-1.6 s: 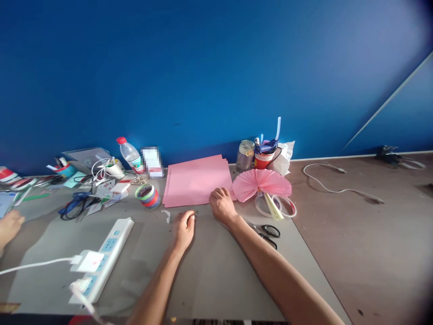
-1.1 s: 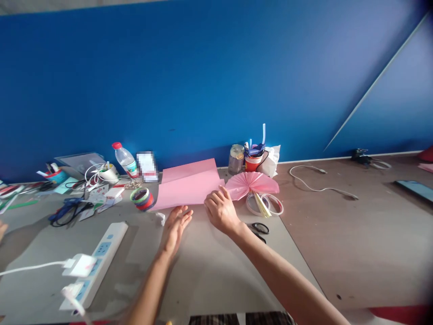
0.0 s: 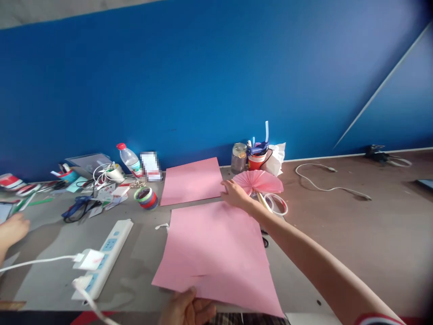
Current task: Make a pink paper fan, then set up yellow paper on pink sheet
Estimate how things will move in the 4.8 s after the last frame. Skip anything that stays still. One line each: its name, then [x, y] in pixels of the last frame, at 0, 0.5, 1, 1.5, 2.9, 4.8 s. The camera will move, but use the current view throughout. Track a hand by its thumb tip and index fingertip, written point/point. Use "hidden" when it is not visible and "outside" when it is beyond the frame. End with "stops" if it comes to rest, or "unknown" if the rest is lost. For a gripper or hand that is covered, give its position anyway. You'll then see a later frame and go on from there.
pink paper sheet: [215, 262] [215, 259] [215, 254] [216, 252] [216, 245] [220, 255]
pink paper sheet: [213, 237] [211, 229] [212, 227] [212, 227] hidden [206, 195]
pink pleated paper fan: [256, 182] [256, 182] [252, 186] [247, 173] [212, 172] [212, 172]
left hand: [201, 282]/[201, 272] [203, 281]/[202, 271] [203, 273]/[199, 268] [204, 270]/[202, 263] [202, 268]/[203, 265] unknown
right hand: [224, 193]/[221, 185] [209, 269]/[200, 237] [257, 187]/[253, 186] [254, 172]/[249, 171] unknown

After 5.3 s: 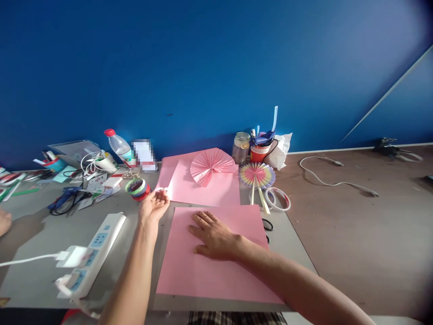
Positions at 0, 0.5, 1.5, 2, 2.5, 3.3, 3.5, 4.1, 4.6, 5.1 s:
pink paper sheet: [204, 185] [204, 185] [204, 177] [204, 175] [202, 172] [202, 168] [203, 164] stops
stack of pink paper: [185, 168] [187, 167] [193, 166] [194, 165] [192, 163] [193, 161] stops
left hand: [158, 192]/[158, 190] [160, 188]/[161, 184] [161, 170]/[171, 165] [164, 169]/[173, 165] [175, 176]/[180, 178] [167, 165]/[175, 162] stops
right hand: [194, 252]/[189, 227] [194, 251]/[189, 227] [196, 248]/[192, 226] [194, 207]/[197, 195] [198, 201]/[197, 181] [195, 185]/[196, 173] [196, 181]/[196, 175] [197, 179]/[195, 177] [196, 183]/[196, 179] [193, 184]/[194, 179]

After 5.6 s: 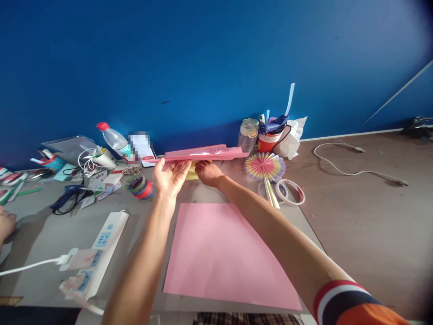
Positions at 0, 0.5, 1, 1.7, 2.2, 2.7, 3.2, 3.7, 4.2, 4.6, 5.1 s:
pink paper sheet: [226, 253] [226, 253] [226, 253] [226, 253] [225, 260] [229, 264] stops
pink paper sheet: [206, 155] [205, 162] [207, 179] stops
stack of pink paper: [196, 153] [194, 156] [191, 170] stops
pink pleated paper fan: [214, 152] [214, 158] [214, 163] stops
yellow square paper: [193, 172] [198, 185] [228, 258] [226, 237] [226, 248] [229, 247] [227, 234] [226, 234] [227, 228] [226, 227] [226, 224]
left hand: [164, 158]/[175, 155] [167, 165]/[177, 163] [184, 205]/[185, 200] [217, 257]/[222, 255] [216, 272]/[224, 267] [217, 265]/[223, 269] [214, 252]/[222, 257] [212, 265]/[217, 250] [207, 232]/[209, 233] [206, 225]/[209, 224] [208, 220]/[209, 221]
right hand: [199, 172]/[198, 173] [206, 196]/[209, 200] [241, 267]/[246, 275] [230, 255]/[233, 261] [234, 275]/[223, 250] [240, 288]/[223, 252] [239, 265]/[233, 255] [240, 251]/[240, 257] [243, 234]/[247, 242] [240, 221]/[240, 230] [239, 218]/[238, 225]

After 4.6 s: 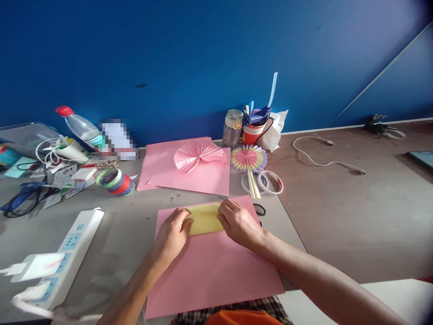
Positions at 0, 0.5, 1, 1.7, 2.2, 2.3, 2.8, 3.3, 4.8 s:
left hand: [188, 219]/[191, 218] [190, 214]/[191, 215] [190, 213]/[191, 215] [190, 213]/[191, 213] [189, 213]/[190, 207] [189, 213]/[190, 207] [185, 217]/[191, 214] [198, 225]/[201, 217] [202, 225]/[196, 202]
right hand: [222, 212]/[222, 221] [222, 209]/[221, 217] [223, 206]/[222, 213] [223, 206]/[222, 211] [224, 207]/[219, 206] [224, 207]/[219, 207] [222, 207]/[221, 211] [222, 208]/[222, 211] [221, 212]/[219, 200]

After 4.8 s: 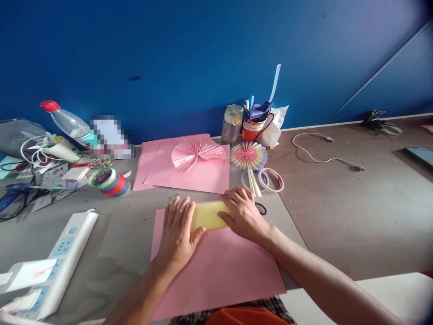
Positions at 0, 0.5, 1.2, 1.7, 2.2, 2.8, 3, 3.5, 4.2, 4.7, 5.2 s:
pink paper sheet: [211, 255] [211, 255] [212, 253] [212, 246] [213, 250] [213, 250] [213, 250] [207, 266] stops
yellow square paper: [208, 216] [206, 217] [206, 231] [207, 225] [208, 227] [214, 222] [213, 221] [218, 234] [209, 238] [202, 235] [196, 235]
left hand: [202, 226]/[195, 202] [192, 222]/[187, 205] [195, 264]/[201, 257] [198, 256]/[202, 252] [200, 258]/[202, 252] [197, 254]/[198, 232] [197, 253]/[196, 230] [196, 271]/[193, 244] [195, 270]/[193, 242] [193, 262]/[194, 242] [187, 262]/[187, 240]
right hand: [221, 212]/[219, 199] [221, 219]/[217, 200] [224, 267]/[220, 250] [224, 255]/[223, 249] [225, 256]/[224, 249] [222, 255]/[224, 234] [222, 259]/[217, 230] [215, 281]/[212, 242] [229, 271]/[205, 251] [230, 270]/[202, 252] [220, 281]/[201, 234]

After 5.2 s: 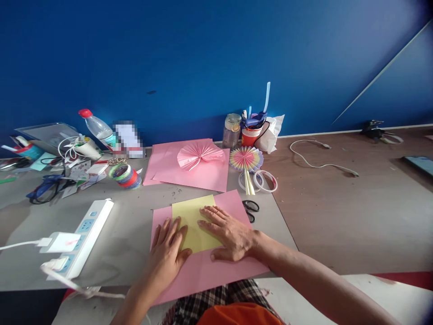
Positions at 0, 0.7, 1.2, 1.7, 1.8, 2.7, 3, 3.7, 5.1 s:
yellow square paper: [195, 224] [188, 223] [189, 225] [190, 222] [194, 223] [197, 226] [197, 227] [182, 227] [181, 230]
left hand: [185, 246]/[187, 228] [177, 245]/[179, 228] [166, 235]/[171, 216] [195, 259]/[194, 242] [190, 245]/[186, 248] [183, 242]/[192, 227] [181, 231]/[185, 232] [167, 234]/[175, 227] [165, 237]/[172, 229]
right hand: [212, 261]/[199, 222] [211, 259]/[199, 225] [212, 254]/[205, 236] [213, 236]/[207, 230] [213, 233]/[206, 221] [209, 236]/[204, 212] [210, 234]/[205, 211] [210, 238]/[204, 220] [210, 236]/[204, 220]

